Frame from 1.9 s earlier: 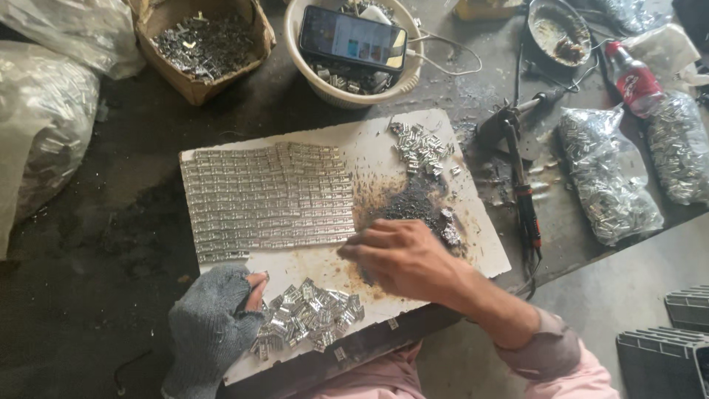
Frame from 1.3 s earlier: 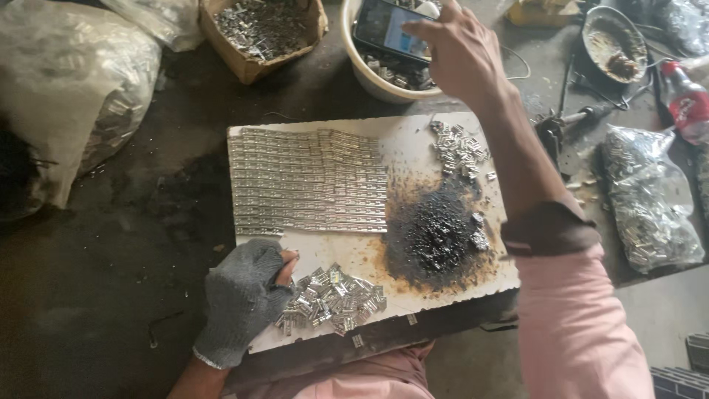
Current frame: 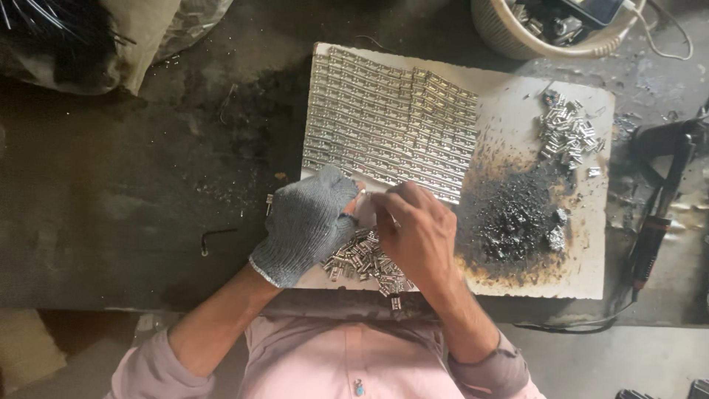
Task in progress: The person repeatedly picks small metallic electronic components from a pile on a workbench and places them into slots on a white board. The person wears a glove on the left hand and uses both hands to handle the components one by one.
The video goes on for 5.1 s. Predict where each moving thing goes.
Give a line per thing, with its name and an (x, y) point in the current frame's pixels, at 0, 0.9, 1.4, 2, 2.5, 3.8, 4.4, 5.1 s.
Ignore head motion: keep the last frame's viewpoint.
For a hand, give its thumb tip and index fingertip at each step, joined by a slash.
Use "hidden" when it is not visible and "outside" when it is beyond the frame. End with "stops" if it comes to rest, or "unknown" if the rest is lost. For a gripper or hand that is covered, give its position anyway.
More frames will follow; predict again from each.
left hand: (357, 212)/(359, 188) (340, 232)/(349, 220) (361, 220)/(362, 203) (361, 221)/(364, 208) (373, 209)/(374, 192) (370, 235)/(378, 216) (391, 214)/(391, 201) (391, 254)/(390, 231)
right hand: (382, 208)/(376, 198) (385, 241)/(379, 227) (400, 227)/(385, 210) (401, 223)/(400, 208) (396, 207)/(392, 190) (423, 228)/(422, 210) (414, 211)/(421, 186) (411, 251)/(408, 238)

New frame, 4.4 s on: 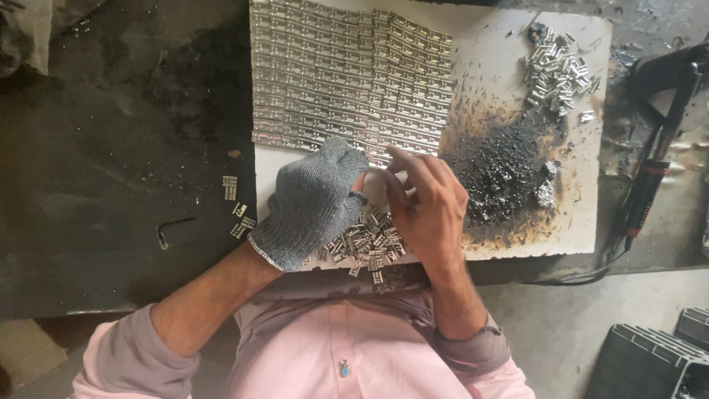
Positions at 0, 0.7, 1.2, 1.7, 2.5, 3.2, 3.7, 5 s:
left hand: (363, 182)/(361, 168) (363, 227)/(361, 202) (358, 211)/(343, 193) (384, 196)/(385, 182) (384, 232)/(384, 214) (381, 206)/(384, 199) (408, 199)/(408, 180) (399, 237)/(400, 227)
right hand: (388, 176)/(392, 148) (386, 221)/(382, 207) (388, 220)/(389, 214) (415, 192)/(416, 180) (406, 233)/(403, 221) (433, 217)/(424, 203) (434, 186)/(440, 166) (453, 243)/(455, 232)

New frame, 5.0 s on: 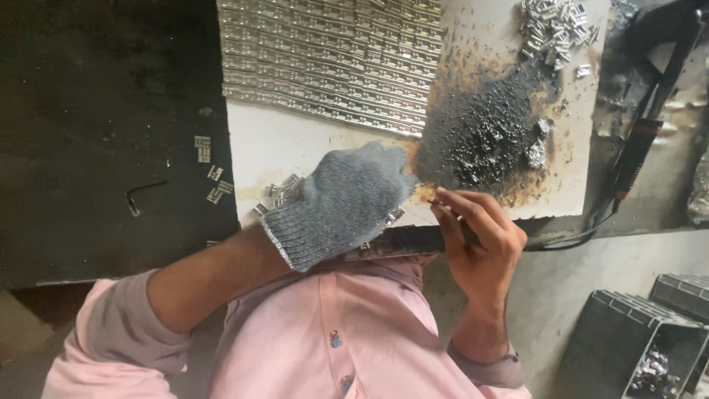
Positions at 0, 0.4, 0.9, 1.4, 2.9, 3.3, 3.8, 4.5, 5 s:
small silver metal component: (435, 199) (433, 171) hidden hidden hidden hidden hidden hidden hidden
small silver metal component: hidden hidden (262, 140) (243, 113) (239, 99) hidden hidden hidden hidden
left hand: (385, 199)/(386, 189) (372, 168)/(374, 153) (260, 156)/(248, 133) (239, 125)/(235, 101) (242, 109)/(225, 87) (254, 176)/(250, 156) (261, 187)/(252, 175) (258, 166)/(249, 161) (281, 143)/(266, 135)
right hand: (440, 204)/(442, 192) (431, 173)/(436, 157) (307, 147)/(291, 140) (276, 129)/(265, 120) (308, 165)/(297, 150) (298, 180)/(288, 168) (290, 187)/(271, 172) (295, 181)/(286, 167) (324, 147)/(311, 134)

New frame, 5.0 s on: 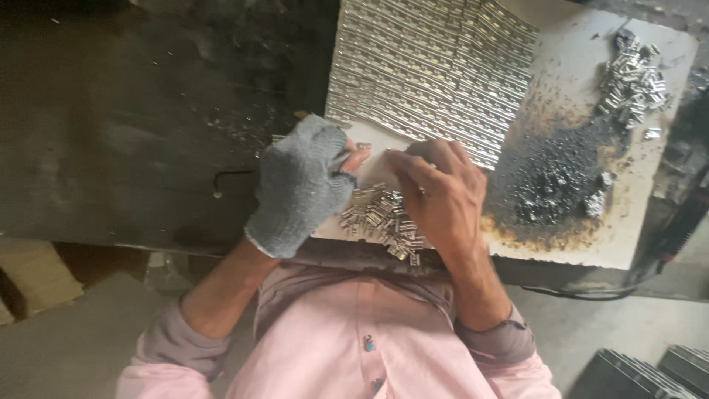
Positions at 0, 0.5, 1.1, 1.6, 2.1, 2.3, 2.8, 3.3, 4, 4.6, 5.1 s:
left hand: (364, 157)/(352, 147) (364, 140)/(364, 115) (370, 193)/(358, 181) (377, 178)/(372, 164) (391, 179)/(386, 145) (382, 167)/(390, 120) (356, 194)/(364, 175) (380, 179)/(391, 162) (402, 180)/(397, 166) (400, 188)/(398, 167) (373, 187)/(374, 176)
right hand: (401, 166)/(392, 153) (387, 143)/(386, 114) (386, 195)/(382, 181) (412, 173)/(410, 163) (409, 161)/(404, 147) (406, 152)/(408, 134) (404, 210)/(403, 191) (429, 180)/(427, 169) (432, 182)/(431, 163) (427, 181)/(427, 164) (432, 194)/(424, 176)

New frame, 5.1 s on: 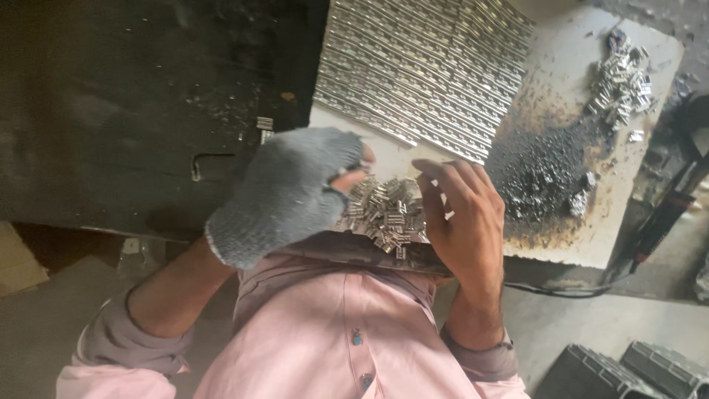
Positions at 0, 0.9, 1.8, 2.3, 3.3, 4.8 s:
small silver metal component: hidden (330, 152) (343, 126) (327, 116) hidden hidden
left hand: (361, 175)/(362, 164) (317, 137)/(321, 121) (319, 125)/(313, 98) (323, 118)/(310, 92) outside (263, 138)/(261, 117)
right hand: (420, 186)/(413, 167) (354, 161)/(342, 141) (353, 136)/(349, 127) (345, 128)/(339, 115) (420, 214)/(422, 198) (405, 195)/(407, 183)

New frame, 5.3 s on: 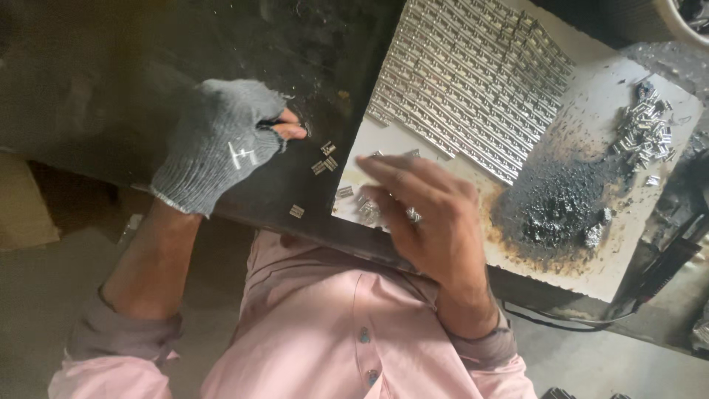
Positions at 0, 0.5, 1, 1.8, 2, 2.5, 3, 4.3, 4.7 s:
left hand: (302, 132)/(287, 122) (315, 136)/(312, 133) (397, 164)/(391, 148) (397, 161)/(393, 126) (394, 145)/(393, 120) (396, 173)/(391, 159) (403, 178)/(402, 157) (417, 193)/(405, 181) (420, 186)/(423, 175)
right hand: (384, 191)/(375, 172) (418, 178)/(420, 169) (427, 168)/(424, 159) (410, 152)/(411, 140) (411, 152)/(412, 137) (432, 172)/(433, 167) (430, 172)/(431, 160) (440, 198)/(440, 189) (461, 196)/(459, 184)

